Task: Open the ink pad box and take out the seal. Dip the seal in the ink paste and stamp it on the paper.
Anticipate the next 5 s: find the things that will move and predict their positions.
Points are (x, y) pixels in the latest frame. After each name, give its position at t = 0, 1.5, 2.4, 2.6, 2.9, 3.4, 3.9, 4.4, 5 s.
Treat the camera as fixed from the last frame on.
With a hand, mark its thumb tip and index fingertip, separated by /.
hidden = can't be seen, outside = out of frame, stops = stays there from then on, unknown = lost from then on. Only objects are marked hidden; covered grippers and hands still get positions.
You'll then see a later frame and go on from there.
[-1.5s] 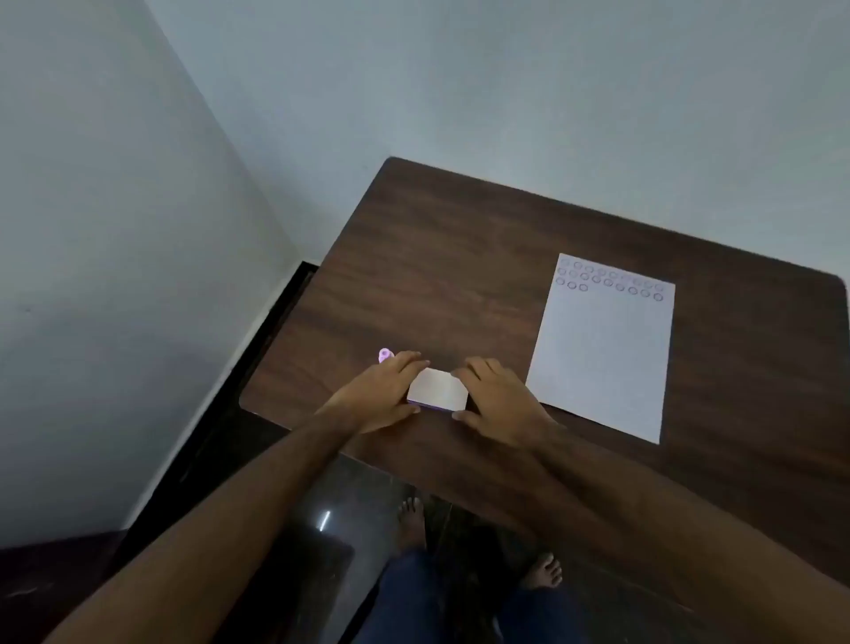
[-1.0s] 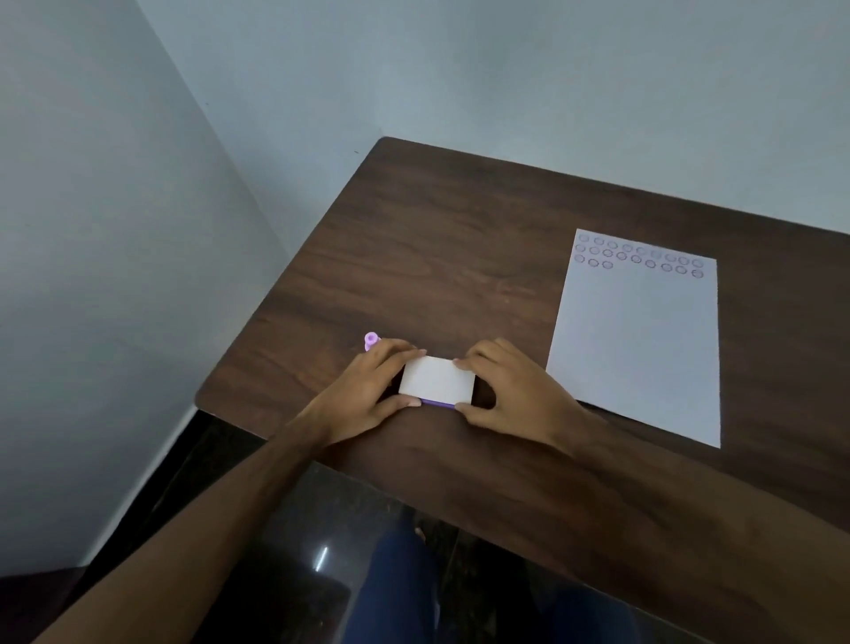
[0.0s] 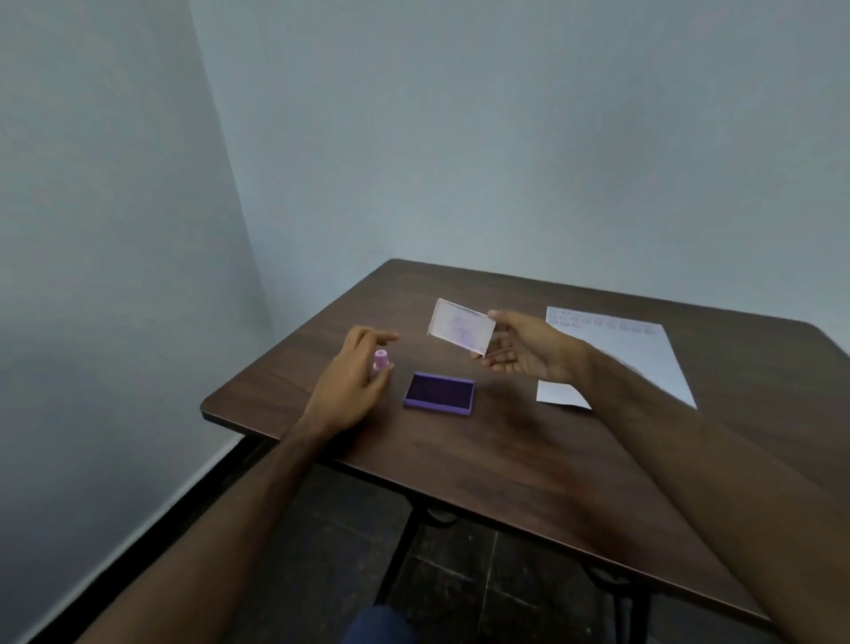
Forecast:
white ink pad lid: (461, 327) (431, 360) stops
small purple seal stamp: (381, 359) (390, 357) (427, 351) (441, 365) (436, 381) (433, 389) (432, 388) (430, 389) (449, 353)
round purple seal cap: (381, 367) (383, 365) (387, 376) stops
left hand: (394, 364)/(395, 338) (397, 371)/(386, 363) (394, 381)/(390, 370) (398, 379)/(395, 367) (420, 400)/(415, 357) (420, 407)/(414, 376) stops
right hand: (489, 316)/(473, 341) (436, 326)/(451, 334) (429, 348)/(432, 349) (437, 364)/(442, 359) (433, 384)/(433, 373) (430, 389)/(431, 383) (429, 390)/(430, 387) (429, 390)/(425, 387) (445, 360)/(450, 354)

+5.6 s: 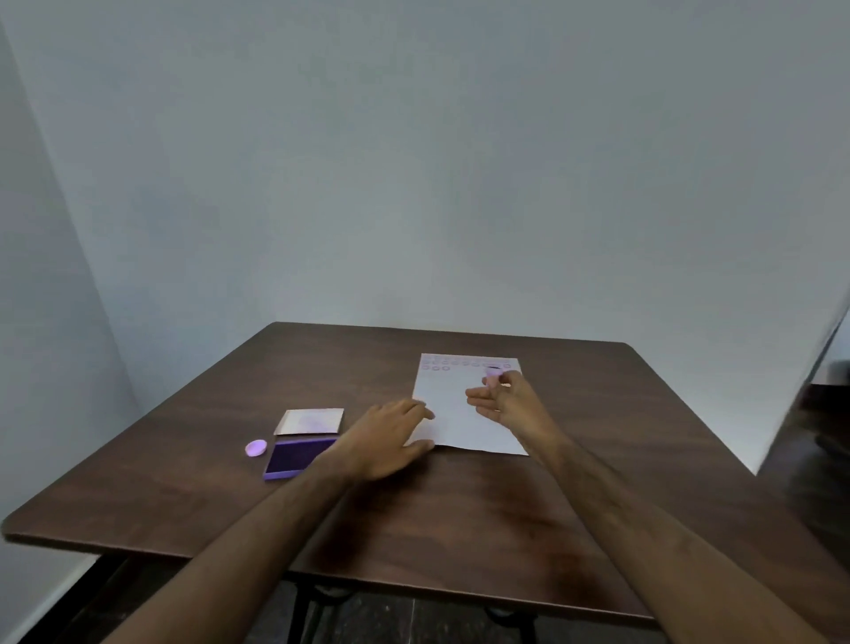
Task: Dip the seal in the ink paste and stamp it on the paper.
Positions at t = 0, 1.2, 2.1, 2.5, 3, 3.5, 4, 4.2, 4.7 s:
small purple seal stamp: (494, 376) (560, 474) (489, 463) (472, 483) (464, 495) stops
white paper sheet with stamp marks: (467, 400) (548, 515) (530, 527) stops
left hand: (432, 440)/(432, 414) (445, 489)/(459, 474) (440, 498)/(455, 482) (440, 499)/(453, 478) (440, 498)/(455, 480) (439, 495)/(454, 477) (429, 481)/(448, 468) stops
right hand: (488, 374)/(482, 382) (564, 485)/(555, 481) (493, 471)/(489, 463) (460, 490)/(467, 482) (453, 496)/(465, 491) (451, 501)/(463, 493) (454, 508)/(453, 496) stops

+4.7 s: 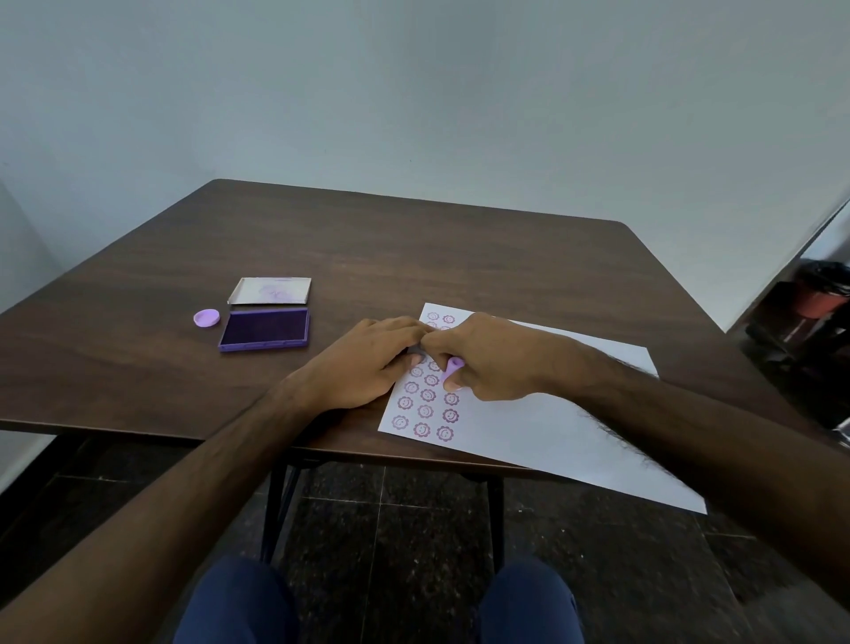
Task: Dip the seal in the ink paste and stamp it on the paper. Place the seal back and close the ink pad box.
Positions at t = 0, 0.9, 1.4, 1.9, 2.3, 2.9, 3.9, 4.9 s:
small purple seal stamp: (453, 368) (453, 369) (453, 368) (458, 361) (502, 304) (375, 281) (250, 298) (221, 303)
round purple seal cap: (206, 317) (206, 317) (206, 317) (206, 317) (206, 317) (206, 317) (226, 310) (216, 312)
left hand: (415, 352)/(436, 335) (414, 352)/(437, 337) (414, 352)/(436, 336) (413, 353)/(435, 343) (410, 349)/(439, 334) (195, 323)/(192, 290) (240, 329)/(228, 300) (236, 325)/(218, 304)
right hand: (447, 380)/(448, 370) (441, 381)/(450, 368) (440, 383)/(448, 368) (446, 369)/(457, 357) (503, 291)/(495, 309) (382, 270)/(371, 293) (265, 300)/(261, 294) (217, 306)/(226, 301)

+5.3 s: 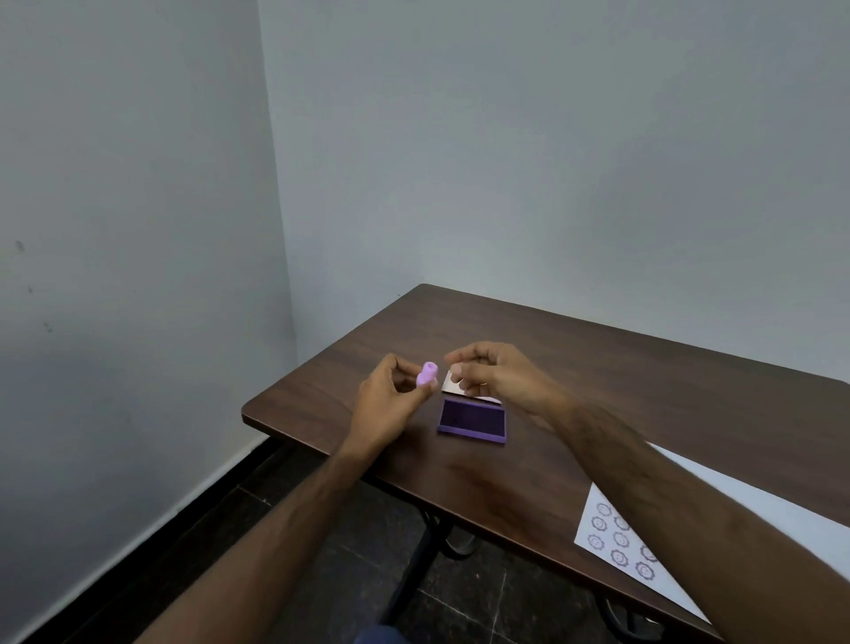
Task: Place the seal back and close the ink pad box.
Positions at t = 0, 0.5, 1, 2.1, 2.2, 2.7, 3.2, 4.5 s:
white ink pad lid: (465, 386) (465, 386) (465, 386) (485, 376) (483, 382) (476, 388) (480, 389) (480, 420)
small purple seal stamp: (428, 374) (397, 383) hidden hidden hidden (390, 381) stops
round purple seal cap: (425, 382) (398, 392) hidden hidden hidden hidden hidden hidden
left hand: (438, 368)/(422, 379) (406, 378)/(391, 389) (444, 362)/(447, 352) (447, 384)/(451, 356) (442, 385)/(452, 368) (438, 389)/(443, 384) (439, 387)/(446, 387) (456, 429)/(459, 402)
right hand: (454, 372)/(448, 365) (493, 380)/(486, 377) (527, 393)/(516, 394) (524, 388)/(517, 375) (519, 392)/(515, 382) (509, 396)/(506, 389) (513, 396)/(508, 392) (500, 438)/(498, 415)

